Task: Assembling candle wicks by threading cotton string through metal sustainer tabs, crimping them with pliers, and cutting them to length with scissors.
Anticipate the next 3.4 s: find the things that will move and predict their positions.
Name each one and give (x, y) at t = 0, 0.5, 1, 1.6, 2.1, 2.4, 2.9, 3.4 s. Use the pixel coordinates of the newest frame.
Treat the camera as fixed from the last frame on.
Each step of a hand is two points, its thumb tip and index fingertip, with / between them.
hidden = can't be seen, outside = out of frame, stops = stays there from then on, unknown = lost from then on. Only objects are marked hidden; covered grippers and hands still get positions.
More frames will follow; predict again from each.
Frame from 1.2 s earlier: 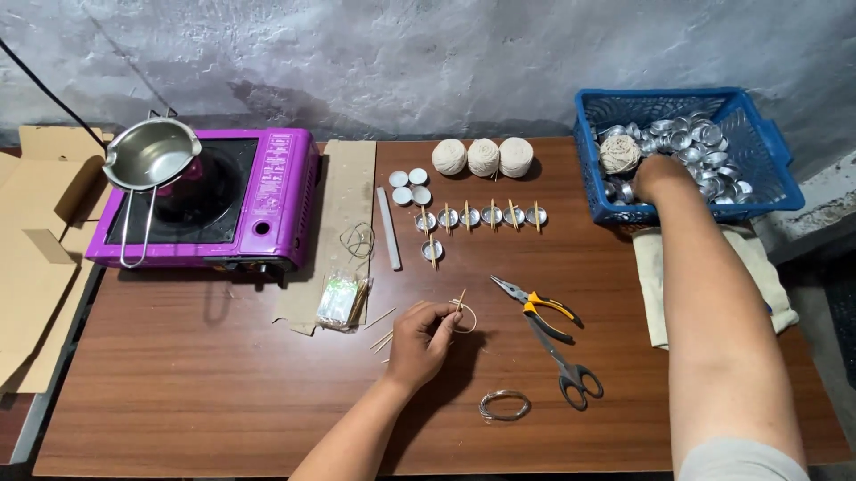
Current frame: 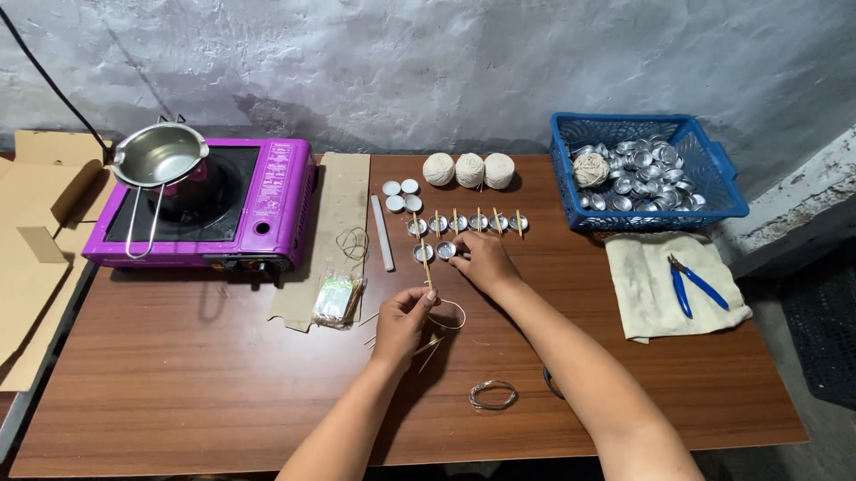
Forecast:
wooden wick holder stick: (428, 274) (428, 272) (433, 276) (452, 253) (447, 253) stops
right hand: (452, 261)/(455, 244) (447, 302)/(440, 296) (441, 301)/(438, 305) (458, 266)/(459, 273) (452, 264)/(457, 269) (452, 262)/(459, 268) (453, 259)/(453, 244) (450, 264)/(452, 245)

